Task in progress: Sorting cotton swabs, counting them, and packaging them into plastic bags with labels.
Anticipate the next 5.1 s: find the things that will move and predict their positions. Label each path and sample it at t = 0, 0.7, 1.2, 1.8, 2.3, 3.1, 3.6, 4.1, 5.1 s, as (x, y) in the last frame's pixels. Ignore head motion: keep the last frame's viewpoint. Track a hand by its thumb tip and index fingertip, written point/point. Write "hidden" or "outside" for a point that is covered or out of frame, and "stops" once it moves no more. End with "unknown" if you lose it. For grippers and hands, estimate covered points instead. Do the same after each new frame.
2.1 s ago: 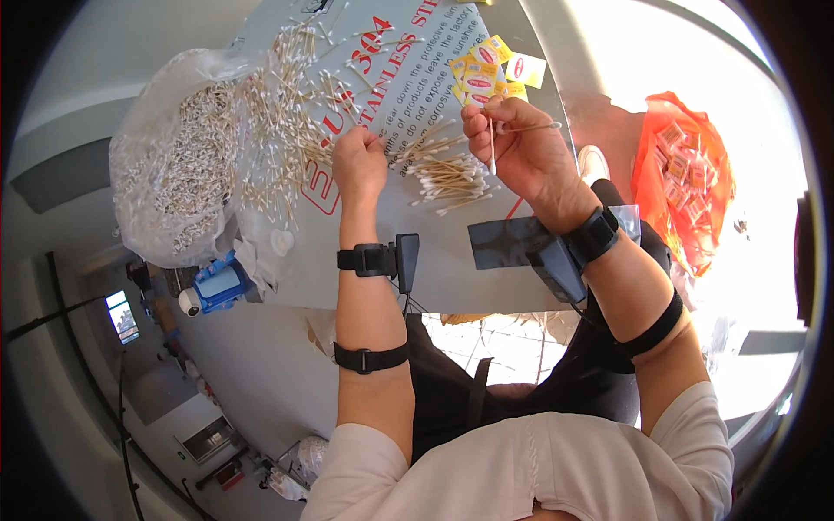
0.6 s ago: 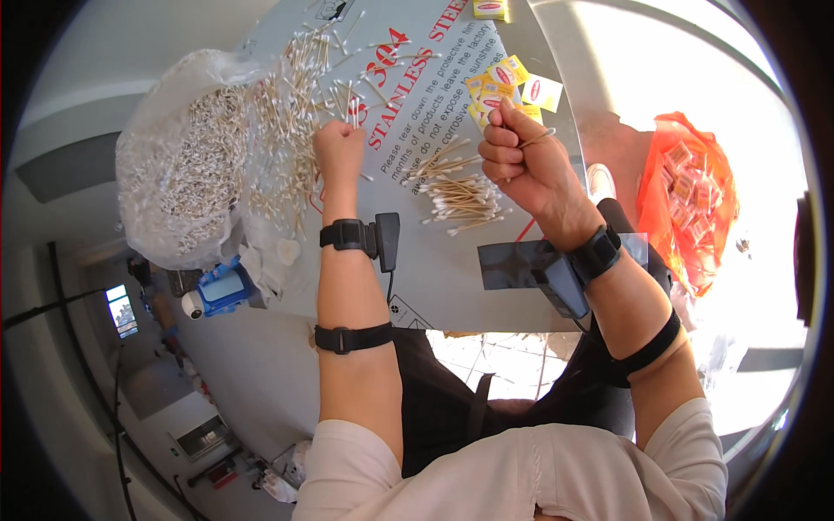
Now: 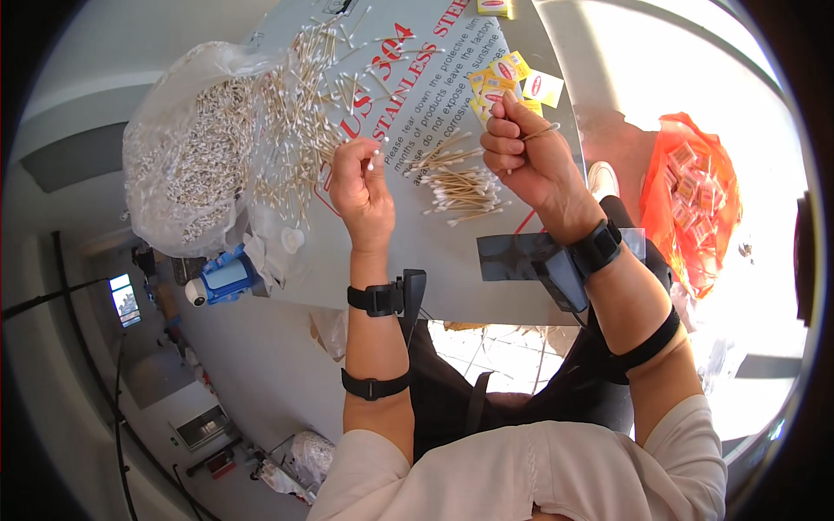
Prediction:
small bunch of cotton swabs: (537, 134) (555, 131) (555, 133) (553, 131) (562, 135) (557, 134) (553, 135) (552, 133) hidden
few wooden cotton swabs: (375, 152) (413, 129) hidden hidden hidden hidden hidden hidden hidden
few wooden cotton swabs: hidden hidden hidden (371, 137) (408, 117) hidden hidden hidden hidden
few wooden cotton swabs: hidden hidden hidden hidden hidden (358, 82) (416, 78) (440, 76) (413, 111)
left hand: (379, 153)/(376, 154) (411, 140)/(409, 141) (375, 105)/(378, 91) (358, 122)/(362, 119) (419, 116)/(413, 113) (379, 99)/(374, 96) (413, 90)/(415, 73) (435, 83)/(433, 73) (408, 120)/(403, 117)
right hand: (508, 94)/(503, 115) (527, 89)/(518, 111) (529, 88)/(522, 114) (525, 91)/(520, 116) (536, 91)/(531, 118) (527, 94)/(523, 118) stops

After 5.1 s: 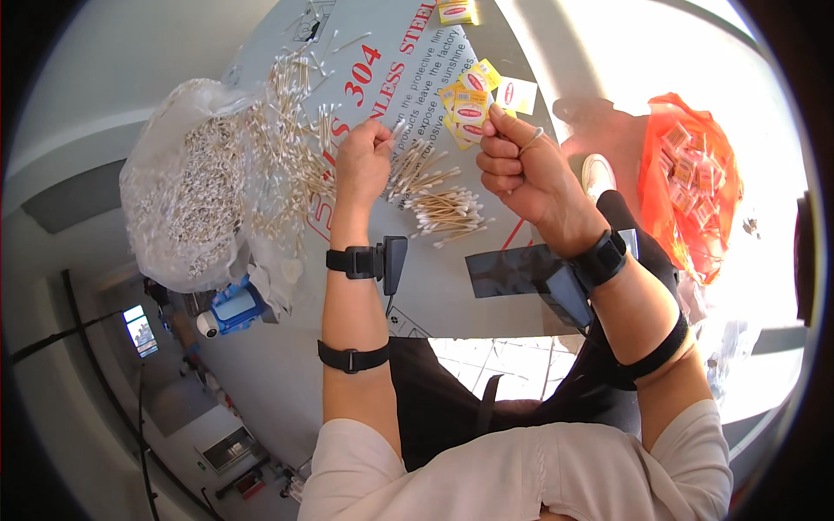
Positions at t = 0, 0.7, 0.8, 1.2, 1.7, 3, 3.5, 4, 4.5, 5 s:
small bunch of cotton swabs: hidden (525, 147) hidden hidden hidden (475, 210) (470, 202) (469, 218) (473, 199) (488, 169)
bunch of wooden cotton swabs: hidden (338, 122) (338, 122) (341, 126) (323, 139) (416, 170) (388, 159) (417, 164) (437, 191) (397, 170)
left hand: (388, 143)/(383, 140) (344, 133)/(334, 134) (342, 135)/(334, 137) (342, 138)/(336, 143) (324, 132)/(331, 130) (423, 175)/(427, 172) (388, 160)/(405, 152) (413, 166)/(431, 152) (421, 178)/(432, 151) (401, 169)/(403, 166)

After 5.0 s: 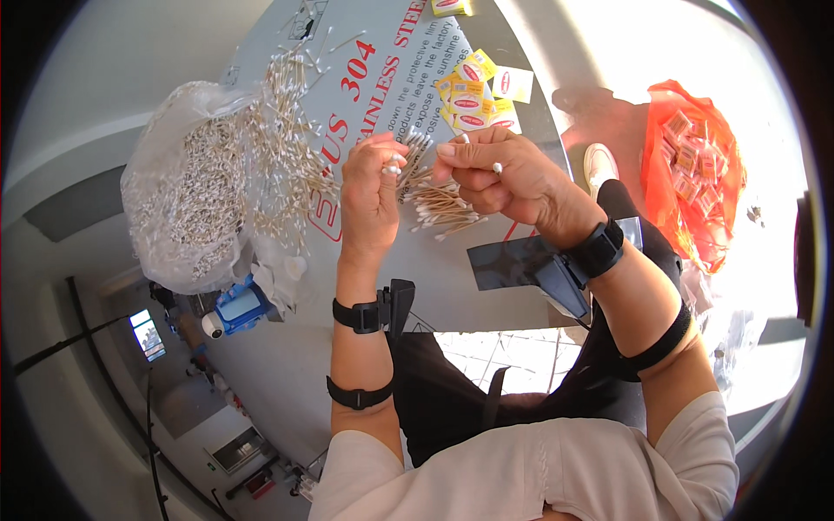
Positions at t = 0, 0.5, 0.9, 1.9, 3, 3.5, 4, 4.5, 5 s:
small bunch of cotton swabs: (485, 159) (507, 142) (511, 141) (498, 156) (435, 269) (436, 277) (436, 295) (435, 284) (431, 265)
bunch of wooden cotton swabs: (395, 163) (396, 139) hidden hidden hidden hidden hidden hidden hidden
small bundle of cotton swabs: hidden hidden hidden (329, 184) (322, 245) (324, 263) (324, 263) (324, 263) (360, 261)
left hand: (398, 162)/(400, 159) (386, 144)/(382, 138) (317, 192)/(313, 186) (327, 168)/(325, 164) (355, 227)/(347, 212) (356, 230)/(337, 215) (340, 208)/(334, 182) (329, 217)/(327, 218) (368, 257)/(364, 255)
right hand: (444, 146)/(445, 177) (461, 115)/(461, 147) (467, 115)/(465, 144) (455, 120)/(452, 157) (413, 247)/(421, 279) (420, 251)/(425, 284) (415, 276)/(423, 305) (415, 268)/(423, 293) (405, 236)/(418, 268)

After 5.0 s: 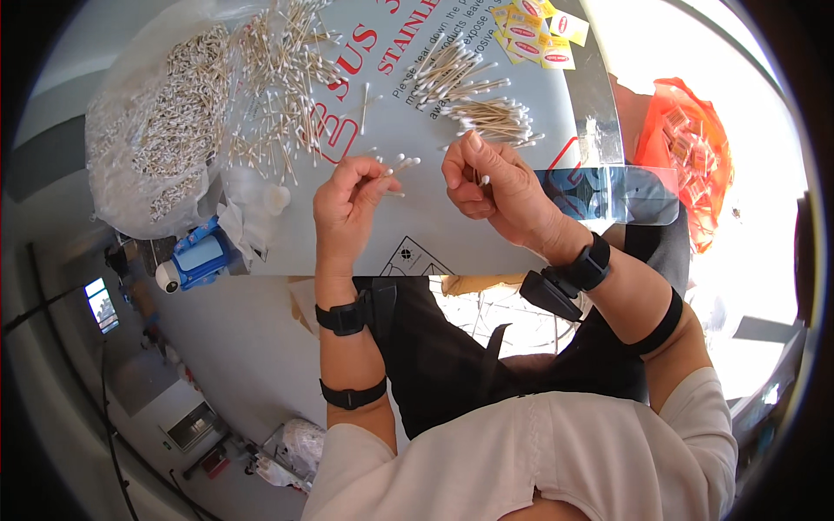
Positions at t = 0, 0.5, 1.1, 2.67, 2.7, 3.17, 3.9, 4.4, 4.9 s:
small bunch of cotton swabs: (482, 180) (479, 178) (465, 198) (453, 231) (452, 230) (445, 233) (448, 236) stops
small bundle of cotton swabs: (392, 168) (421, 162) (372, 169) (375, 176) (375, 176) (375, 176) (375, 176) (375, 176) (368, 159)
single cotton swab: (365, 108) (365, 108) (365, 108) (368, 101) (370, 99) (409, 35) (391, 41) hidden hidden
left hand: (386, 177)/(381, 174) (423, 173)/(425, 165) (359, 162)/(367, 152) (372, 105)/(366, 106) (375, 100)/(369, 100) (406, 44)/(402, 41) (396, 45)/(391, 41) (378, 198)/(354, 167) (365, 171)/(353, 157)
right hand: (458, 141)/(463, 185) (456, 144)/(467, 195) (432, 186)/(453, 217) (423, 226)/(445, 247) (423, 227)/(444, 247) (420, 230)/(441, 248) (421, 233)/(439, 252) (421, 241)/(442, 259) (424, 239)/(446, 255)

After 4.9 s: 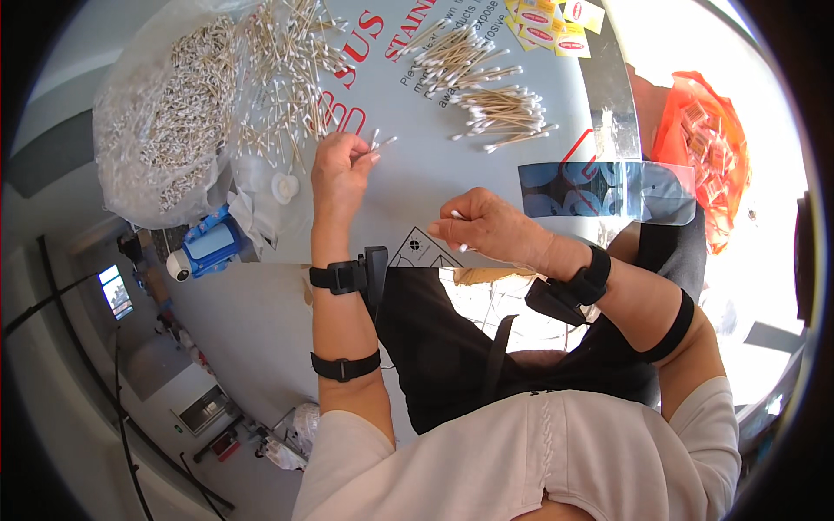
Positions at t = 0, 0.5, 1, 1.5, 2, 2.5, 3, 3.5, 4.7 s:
small bunch of cotton swabs: (459, 232) (460, 226) (461, 221) (460, 223) (457, 218) (473, 195) stops
small bundle of cotton swabs: (374, 147) (357, 138) (373, 129) (375, 130) (411, 70) hidden hidden hidden hidden
single cotton swab: (403, 179) (403, 179) (403, 179) (403, 179) (403, 179) (403, 179) (386, 150) (412, 73) hidden
left hand: (373, 159)/(361, 144) (364, 137)/(365, 135) (372, 130)/(381, 125) (373, 127)/(380, 124) (410, 70)/(414, 70) (365, 131)/(362, 119) (385, 138)/(376, 131) (410, 91)/(400, 89) (342, 123)/(326, 115)
right hand: (431, 230)/(454, 246) (430, 221)/(456, 241) (430, 218)/(455, 237) (430, 220)/(453, 240) (428, 213)/(449, 235) (441, 186)/(465, 217) (441, 199)/(465, 222) (445, 198)/(472, 222) (455, 173)/(446, 201)

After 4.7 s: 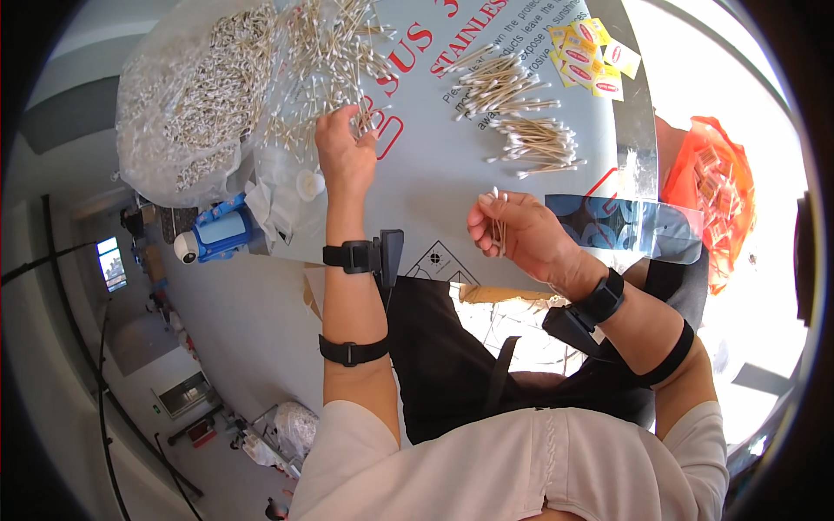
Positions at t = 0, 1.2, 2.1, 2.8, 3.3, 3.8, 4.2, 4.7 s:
several wooden cotton swabs: (364, 124) (408, 145) (408, 145) (411, 147) (397, 115) (406, 117) (466, 57) hidden
bare wooden swab stick: hidden hidden (428, 167) (485, 232) stops
left hand: (377, 129)/(362, 119) (380, 144)/(375, 137) (413, 179)/(407, 178) (402, 161)/(398, 152) (400, 125)/(389, 127) (414, 123)/(406, 115) (459, 70)/(455, 58) (406, 132)/(402, 117)
right hand: (486, 194)/(474, 220) (479, 204)/(476, 227) (485, 191)/(464, 201) (488, 193)/(465, 208) stops

